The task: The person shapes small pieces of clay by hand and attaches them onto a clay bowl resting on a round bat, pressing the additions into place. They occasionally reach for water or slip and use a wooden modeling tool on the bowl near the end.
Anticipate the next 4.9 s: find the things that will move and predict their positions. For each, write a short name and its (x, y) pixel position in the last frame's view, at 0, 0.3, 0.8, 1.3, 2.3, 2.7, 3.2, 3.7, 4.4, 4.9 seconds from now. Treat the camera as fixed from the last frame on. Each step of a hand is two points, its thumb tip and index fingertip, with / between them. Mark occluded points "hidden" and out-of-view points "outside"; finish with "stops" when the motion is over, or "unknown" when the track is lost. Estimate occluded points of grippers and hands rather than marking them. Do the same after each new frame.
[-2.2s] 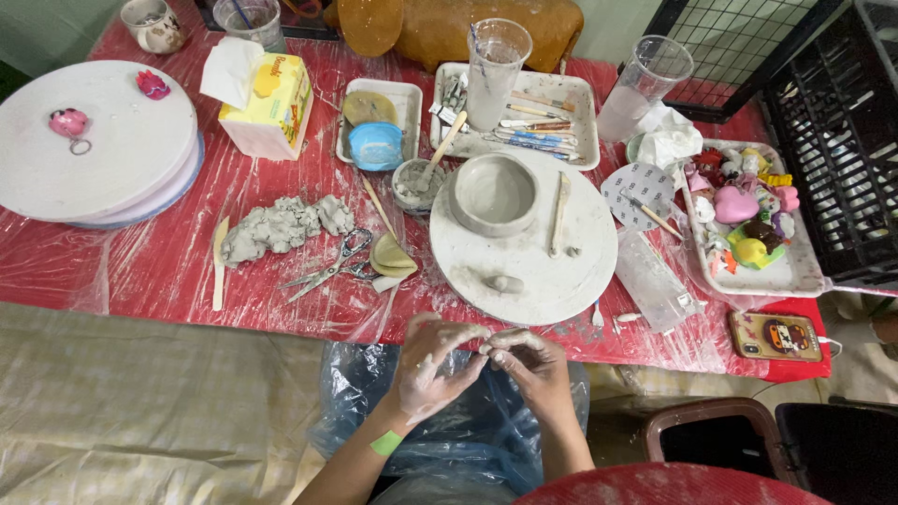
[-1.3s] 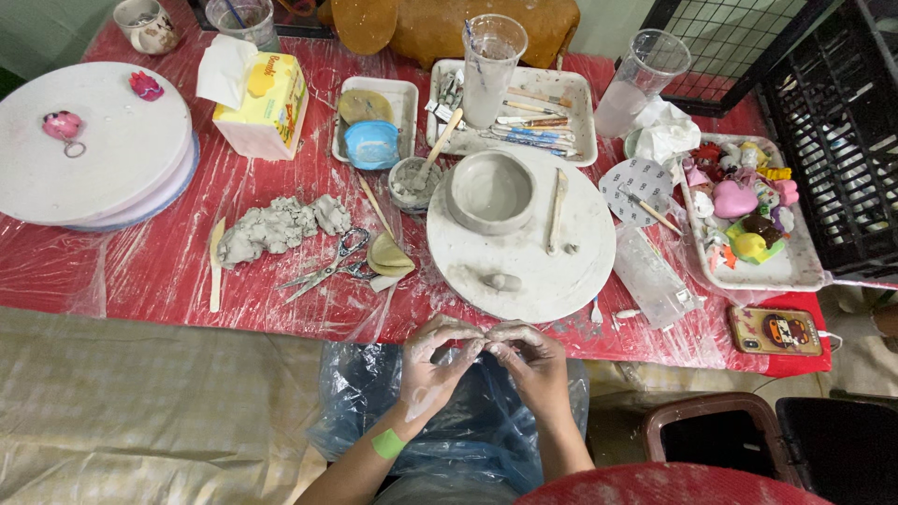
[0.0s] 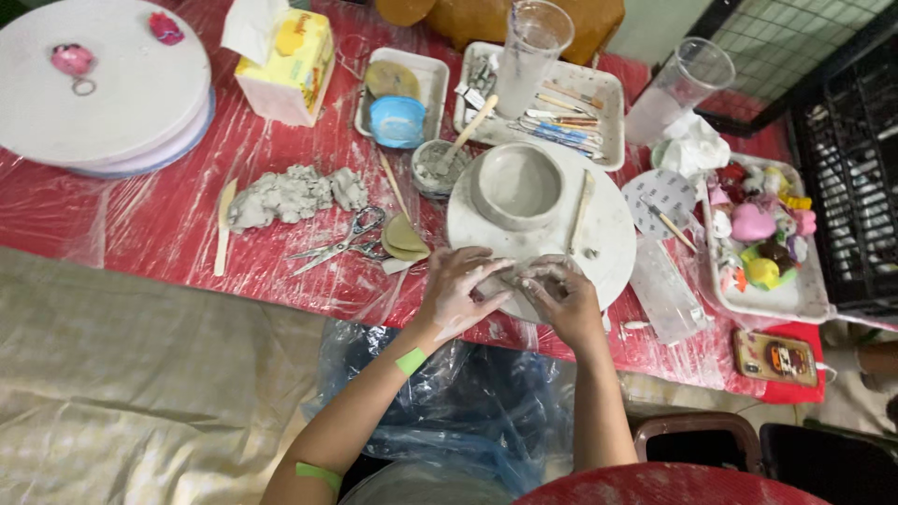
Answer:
small clay piece: (516, 278) (515, 277) (513, 278) (508, 277) (561, 300) (540, 295) (531, 295) (525, 292) (520, 292) (517, 302)
left hand: (508, 297)/(509, 262) (508, 294)/(511, 267) (507, 290)/(506, 268) (504, 290)/(503, 255) (512, 342)/(519, 322) (498, 325)/(503, 301) (491, 320)/(496, 298) (510, 319)/(511, 284) (504, 315)/(495, 276) (506, 311)/(503, 274)
right hand: (525, 284)/(525, 275) (528, 283)/(530, 272) (528, 287)/(529, 269) (519, 293)/(523, 278) (559, 310)/(560, 292) (538, 318)/(540, 290) (534, 298)/(537, 282) (530, 317)/(532, 286) (524, 307)/(528, 286) (521, 312)/(524, 296)

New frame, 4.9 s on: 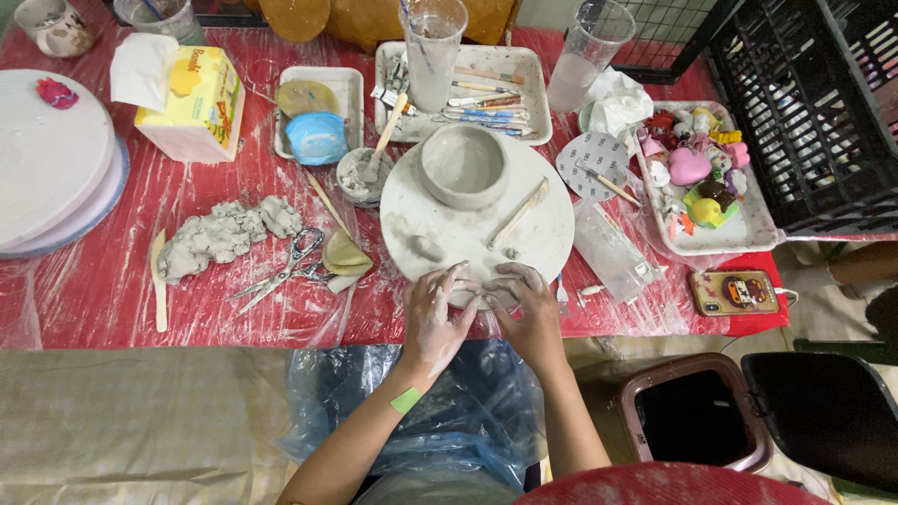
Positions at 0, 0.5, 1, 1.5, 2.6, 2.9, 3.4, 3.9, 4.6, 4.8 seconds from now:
blue-handled sculpting tool: (561, 292) (561, 292) (561, 292) (561, 292) (561, 292) (561, 292) (616, 309) (552, 308) (549, 315) (614, 307)
small clay piece: (480, 292) (481, 310) (466, 320) (512, 280) (529, 270) stops
oval clay lump: (427, 248) (427, 248) (427, 248) (427, 248) (427, 248) (427, 248) (491, 274) stops
left hand: (475, 302)/(463, 266) (469, 320)/(461, 287) (460, 330)/(458, 315) (439, 311)/(433, 283) (472, 301)/(467, 262) (461, 307)/(457, 274) (481, 293)/(484, 262) stops
right hand: (489, 300)/(488, 284) (489, 319)/(489, 299) (479, 327)/(477, 316) (517, 285)/(519, 278) (548, 265)/(545, 255) (578, 285)/(588, 273) (572, 308)/(577, 307) (507, 295)/(521, 291) (509, 299)/(523, 296) (577, 296)/(592, 283)

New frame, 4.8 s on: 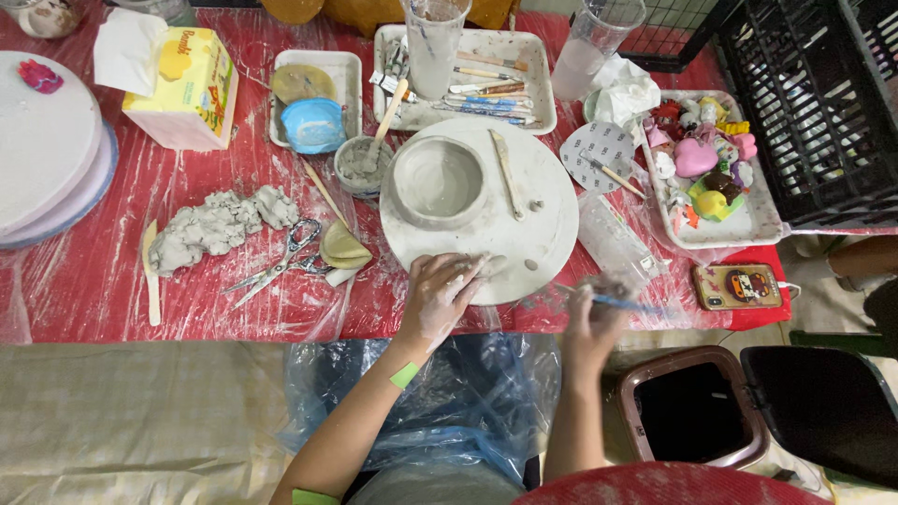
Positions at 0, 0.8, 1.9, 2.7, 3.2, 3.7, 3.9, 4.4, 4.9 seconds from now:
blue paintbrush: (421, 28) (421, 28) (421, 28) (421, 28) (431, 32) (518, 177) (561, 250) (505, 307) (545, 280)
blue-handled sculpting tool: (617, 302) hidden (558, 293) stops
small clay piece: (530, 264) (505, 277) (387, 298) (268, 334) (331, 284) (382, 299) (436, 321) (428, 329) (435, 331)
left hand: (479, 283)/(483, 257) (477, 284)/(480, 256) (389, 306)/(388, 290) (275, 335)/(266, 321) (335, 294)/(329, 281) (390, 313)/(384, 292) (437, 326)/(439, 307) (432, 337)/(434, 318) (434, 337)/(436, 322)
right hand: (578, 289)/(593, 277) (506, 280)/(510, 270) (592, 309)/(595, 299) (373, 231)/(366, 211) (420, 8)/outside (661, 59)/(662, 59) (626, 225)/(622, 224) (567, 289)/(564, 282) (634, 275)/(633, 266)

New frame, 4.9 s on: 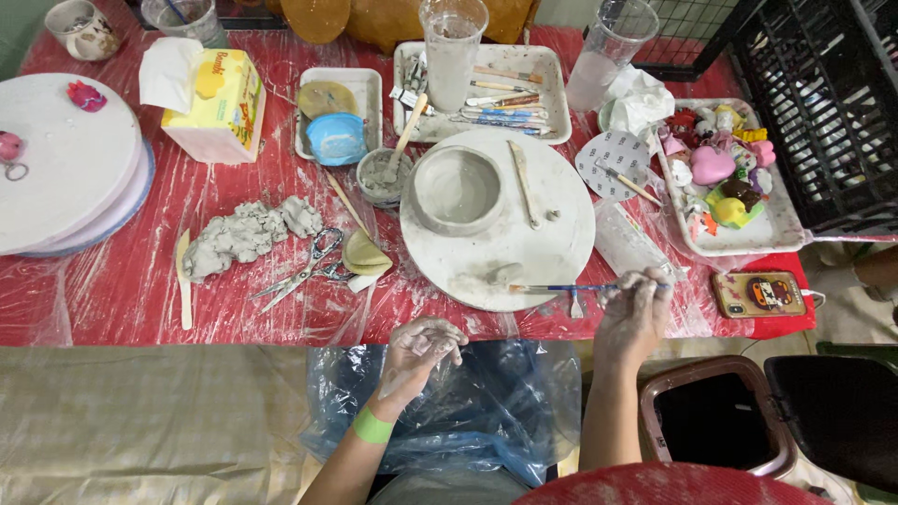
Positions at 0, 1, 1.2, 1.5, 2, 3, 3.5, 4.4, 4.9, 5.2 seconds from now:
blue paintbrush: (561, 288) (563, 231) (563, 219) stops
small clay piece: (452, 338) (476, 291) (490, 283) (492, 285) (497, 290) (496, 279) (498, 277) (496, 279) hidden hidden
left hand: (451, 344)/(453, 329) (483, 302)/(477, 286) (493, 292)/(490, 280) (495, 295)/(490, 277) (497, 302)/(486, 272) (490, 293)/(491, 273) (495, 285)/(490, 273) (486, 287)/(489, 269) (493, 303)/(506, 276) (480, 295)/(481, 254)
right hand: (652, 283)/(650, 274) (600, 288)/(597, 284) (563, 292)/(556, 284) (535, 296)/(541, 281) (509, 306)/(512, 292) (505, 294)/(511, 283) (509, 294)/(511, 280) (516, 292)/(515, 275) (510, 294)/(514, 272) (494, 301)/(501, 276)

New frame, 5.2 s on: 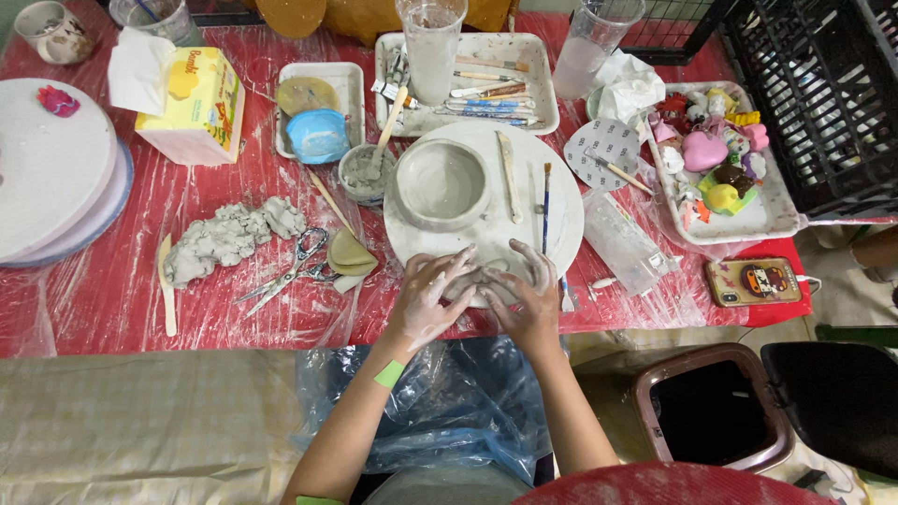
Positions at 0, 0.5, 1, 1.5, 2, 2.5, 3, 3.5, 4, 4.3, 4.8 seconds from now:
oval clay lump: (492, 269) (504, 272) (499, 273) (497, 273) (497, 273) (496, 274) (496, 274) (468, 269) (468, 269) (428, 249) (428, 239)
left hand: (472, 290)/(471, 249) (497, 301)/(488, 260) (494, 300)/(501, 276) (492, 297)/(495, 274) (484, 294)/(494, 261) (482, 291)/(495, 258) (482, 286)/(490, 254) (461, 298)/(450, 252) (418, 276)/(413, 239) (422, 269)/(422, 237) (422, 253)/(422, 237)
right hand: (487, 296)/(492, 270) (529, 278)/(529, 257) (516, 279)/(506, 247) (519, 279)/(504, 245) (502, 299)/(503, 278) (498, 298)/(509, 276) (507, 298)/(517, 266) (489, 297)/(489, 269) (464, 267)/(457, 243) (444, 258)/(434, 231) (443, 245)/(434, 221)

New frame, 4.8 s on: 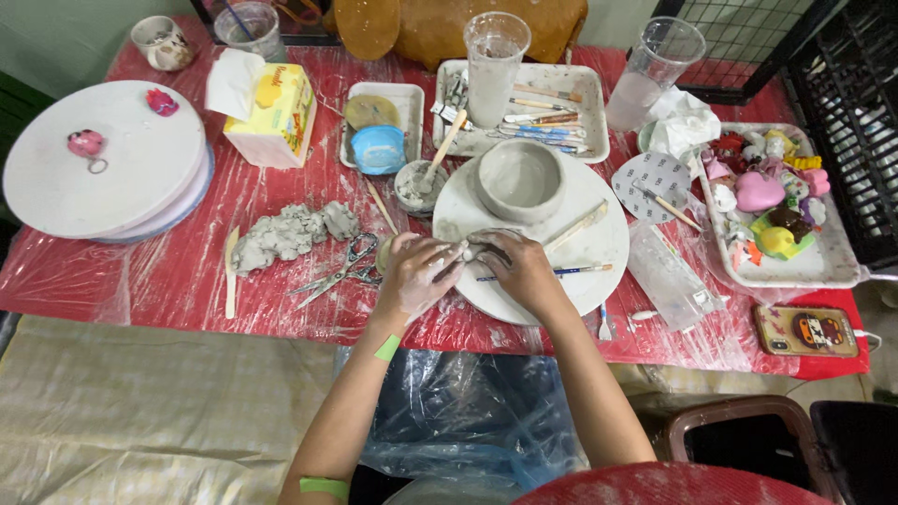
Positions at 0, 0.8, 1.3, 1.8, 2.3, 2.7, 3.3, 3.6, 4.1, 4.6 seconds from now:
oval clay lump: (467, 252) (469, 251) (470, 251) (468, 251) (467, 252) (467, 252) (472, 257) (477, 259) (475, 267) (485, 263)
left hand: (460, 266)/(462, 250) (451, 257)/(453, 232) (454, 256)/(454, 250) (460, 262)/(461, 237) (449, 237)/(459, 233) (454, 236)/(452, 218) (459, 282)/(447, 249) (476, 290)/(455, 253) (467, 297)/(454, 270) (363, 252)/(345, 233)
right hand: (481, 260)/(475, 237) (483, 258)/(482, 233) (484, 258)/(483, 235) (483, 261)/(483, 236) (480, 261)/(479, 237) (479, 262)/(478, 236) (504, 251)/(489, 231) (504, 277)/(505, 244) (482, 294)/(473, 241) (521, 291)/(526, 267)

